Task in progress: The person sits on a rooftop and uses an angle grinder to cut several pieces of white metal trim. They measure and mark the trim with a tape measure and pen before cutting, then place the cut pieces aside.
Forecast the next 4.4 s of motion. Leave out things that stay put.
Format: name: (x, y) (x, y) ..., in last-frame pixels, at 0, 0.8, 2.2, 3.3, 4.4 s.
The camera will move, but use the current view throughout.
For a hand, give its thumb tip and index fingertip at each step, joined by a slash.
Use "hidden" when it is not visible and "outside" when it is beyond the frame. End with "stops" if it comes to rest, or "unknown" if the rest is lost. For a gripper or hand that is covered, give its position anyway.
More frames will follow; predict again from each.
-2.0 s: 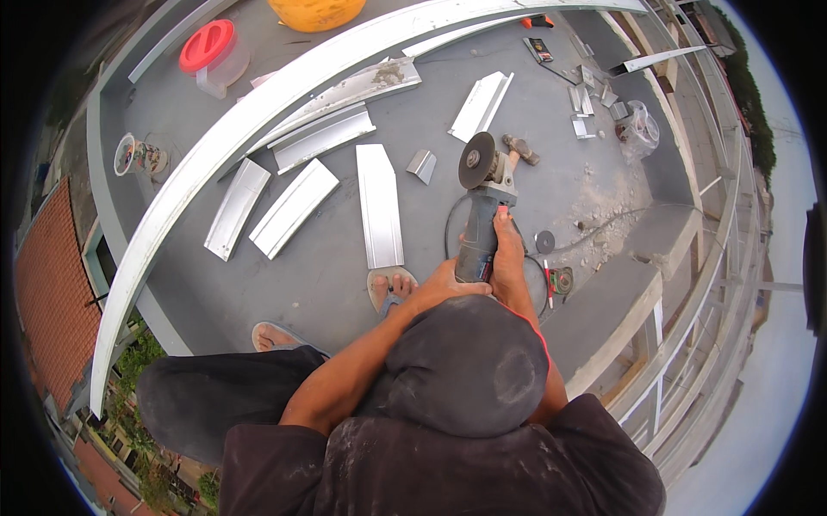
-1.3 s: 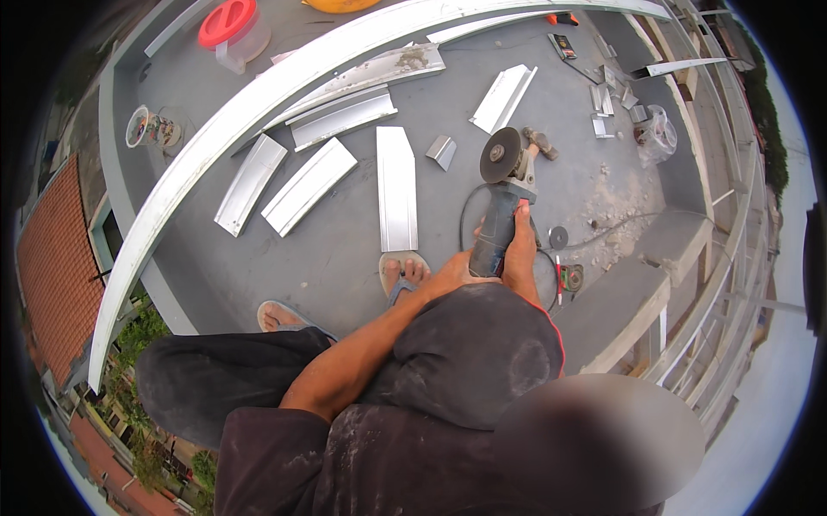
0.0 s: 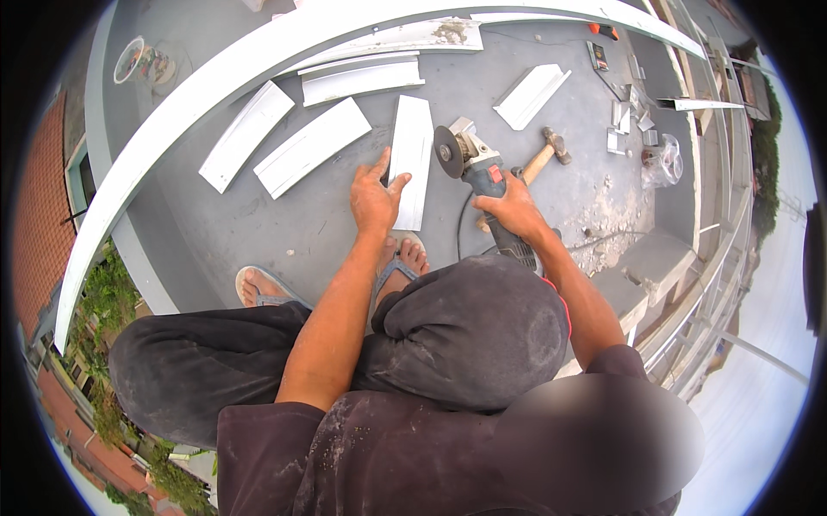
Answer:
angle grinder: (488, 183) (486, 178) (486, 166) (485, 148) (513, 159)
right hand: (481, 201)/(498, 179) (477, 195)/(492, 176) (472, 184)/(489, 168) (471, 165)/(485, 152) (497, 174)/(507, 165)

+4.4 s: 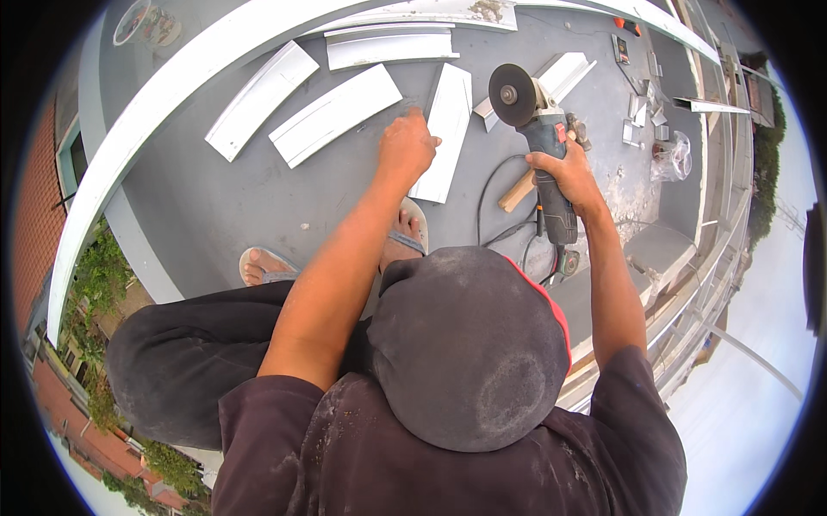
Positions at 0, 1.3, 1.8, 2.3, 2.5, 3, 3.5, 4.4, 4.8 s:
angle grinder: (547, 142) (519, 122) (512, 111) (513, 111) (511, 108) (509, 104) (532, 116) (564, 179) (539, 176)
white metal trim piece with tapered end: (446, 132) (448, 148) (448, 147) (450, 146) (450, 145) (449, 146) (449, 147) (433, 116) (445, 129)
left hand: (440, 141)/(415, 127) (450, 180)/(415, 140) (450, 180)/(416, 141) (451, 176)/(418, 139) (451, 176)/(417, 140) (452, 178)/(417, 141) (451, 178)/(418, 142) (415, 151)/(404, 113) (443, 152)/(422, 132)
right hand: (531, 155)/(538, 147) (516, 146)/(527, 107) (508, 138)/(519, 106) (508, 137)/(519, 103) (505, 133)/(517, 100) (503, 130)/(514, 95) (521, 138)/(527, 115) (552, 198)/(556, 175) (529, 194)/(537, 166)

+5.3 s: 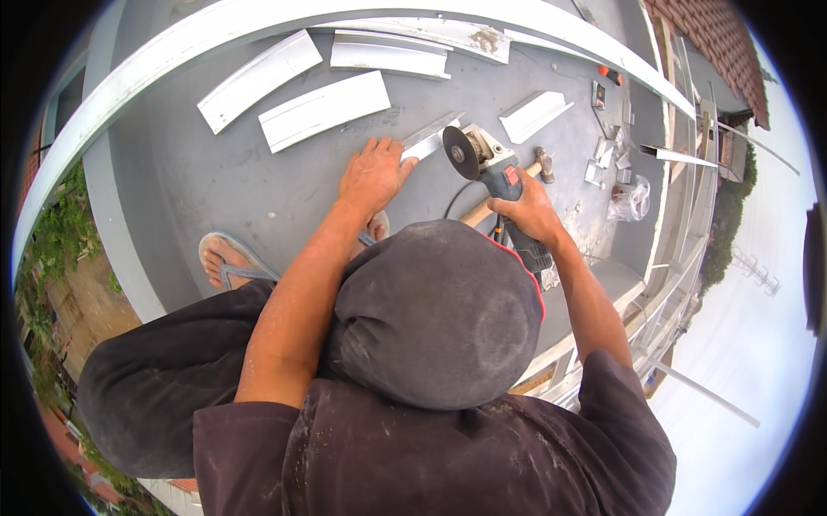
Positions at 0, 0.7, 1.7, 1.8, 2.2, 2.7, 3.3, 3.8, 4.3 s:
angle grinder: (504, 183) (500, 179) (493, 175) (493, 175) (491, 174) (499, 182) (567, 266) (621, 276) (582, 221)
white metal trim piece with tapered end: (423, 141) (424, 141) (422, 143) (423, 143) (423, 142) (423, 142) (408, 126) (424, 133) (425, 126)
left hand: (415, 161)/(399, 150) (415, 159)/(400, 149) (416, 156)/(401, 150) (416, 156)/(401, 150) (416, 155)/(402, 147) (416, 162)/(395, 141) (407, 166)/(379, 124) (426, 173)/(398, 117) (418, 173)/(401, 121)
right hand: (495, 205)/(503, 180) (494, 201)/(505, 176) (490, 196)/(504, 174) (491, 196)/(504, 174) (489, 193)/(501, 171) (493, 197)/(497, 186) (570, 255)/(532, 241) (584, 262)/(563, 234) (552, 214)/(551, 218)

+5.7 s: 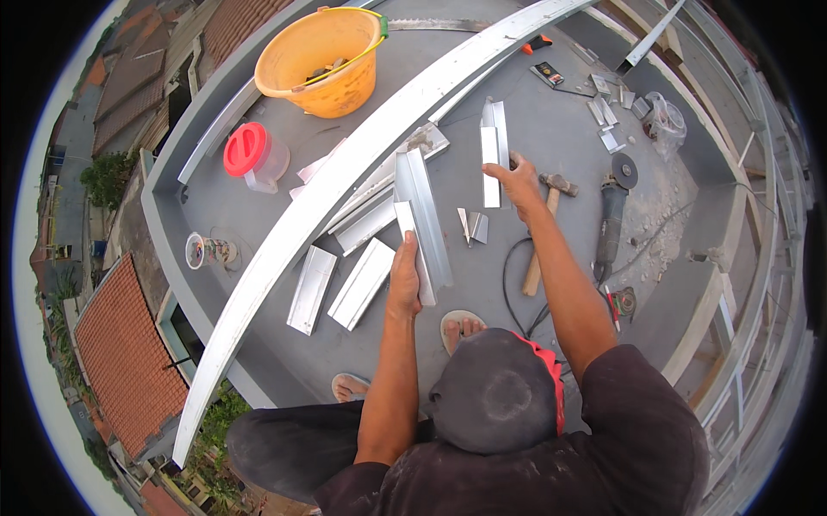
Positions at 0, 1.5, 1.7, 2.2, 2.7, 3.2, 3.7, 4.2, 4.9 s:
white metal trim piece with tapered end: (421, 222) (444, 214) (435, 210) (426, 209) (424, 213) (409, 220) (439, 257) (439, 254) (419, 287)
white metal trim piece with tapered end: (494, 152) (474, 221) (465, 219) (454, 220) (443, 211) (430, 212) (447, 254) (450, 243) (498, 199)
left hand: (404, 232)/(435, 231) (456, 257)/(485, 225) (452, 260)/(484, 223) (464, 275)/(481, 230) (456, 225)/(474, 216) (433, 216)/(453, 208) (481, 336)/(456, 323) (466, 294)/(448, 282) (422, 287)/(407, 285)
right hand: (485, 169)/(505, 160) (467, 281)/(509, 221) (464, 283)/(504, 217) (461, 290)/(499, 219) (453, 260)/(481, 206) (445, 259)/(457, 198) (483, 279)/(475, 233) (465, 288)/(475, 234) (512, 199)/(501, 193)

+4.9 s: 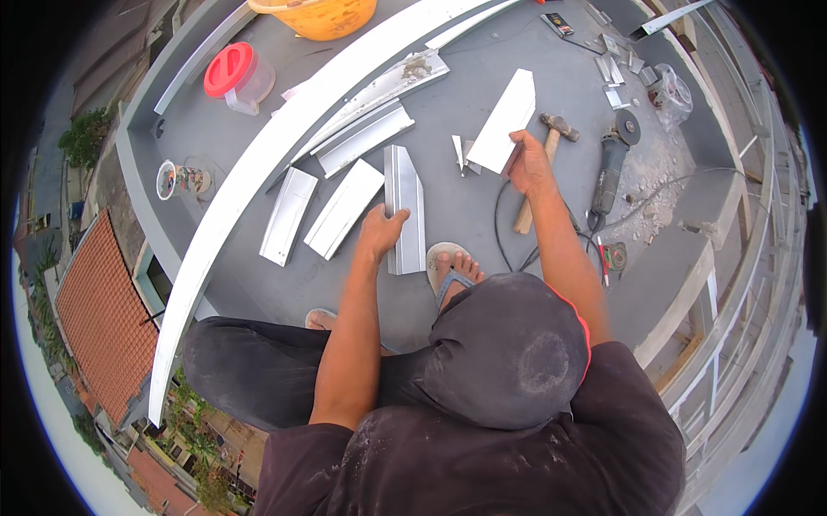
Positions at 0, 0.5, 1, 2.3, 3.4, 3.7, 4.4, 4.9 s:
white metal trim piece with tapered end: (404, 209) (431, 203) stops
white metal trim piece with tapered end: (504, 123) (503, 94) (497, 103) stops
tape measure: (614, 257) (614, 257) (614, 257) (506, 160) (416, 117) (421, 115) (430, 115) (429, 116)
red and white marker pen: (603, 261) (603, 261) (603, 261) (603, 261) (603, 261) (603, 261) (583, 192) (691, 278)
left hand: (408, 211)/(390, 210) (404, 209)/(393, 195) (458, 165)/(429, 136) (529, 151)/(515, 148) (422, 113)/(407, 110) (425, 112)/(408, 104) (429, 115)/(420, 111) (432, 116)/(424, 113)
right hand: (515, 131)/(502, 126) (506, 104)/(512, 106) (584, 238)/(587, 231) (529, 155)/(515, 155) (583, 100)/(585, 101) (624, 255)/(627, 253) (580, 202)/(570, 192) (658, 315)/(665, 308)

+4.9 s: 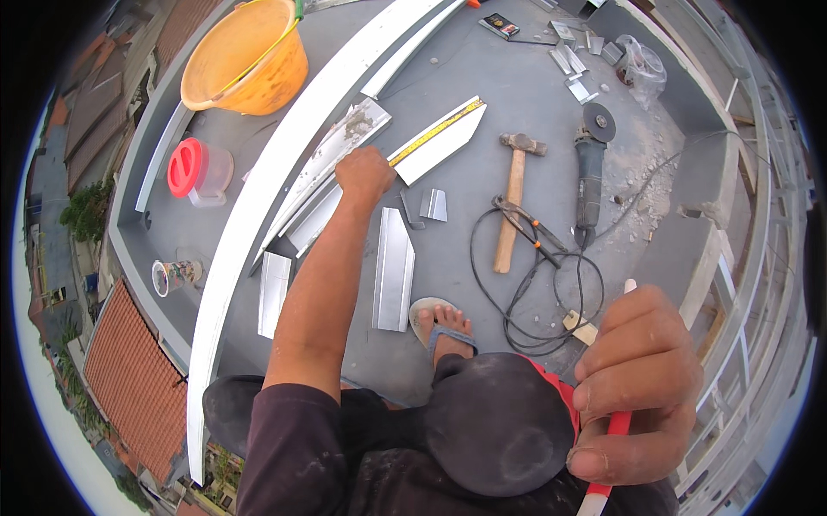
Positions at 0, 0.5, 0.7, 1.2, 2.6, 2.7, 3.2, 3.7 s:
tape measure: (382, 169) (387, 166) (388, 167) (387, 168) (382, 181) (381, 182) (380, 202) (380, 202)
red and white marker pen: (619, 423) (652, 430) (564, 162) (483, 125) (512, 224) (505, 222) (491, 209) (507, 190)
small white pen cap: (592, 506) hidden hidden hidden (498, 252) (488, 241) (467, 220) (447, 210)
left hand: (387, 168)/(379, 165) (386, 169)/(379, 168) (384, 167)/(378, 168) (385, 170)/(378, 170) (397, 181)/(370, 165) (395, 171)/(366, 152) (471, 220)/(462, 199) (449, 219)/(445, 209)
right hand: (557, 469)/(553, 477) (624, 397)/(616, 368) (559, 166)/(555, 147) (448, 122)/(441, 121) (502, 208)/(476, 216) (495, 206)/(474, 210) (486, 195)/(467, 185) (495, 175)/(481, 189)

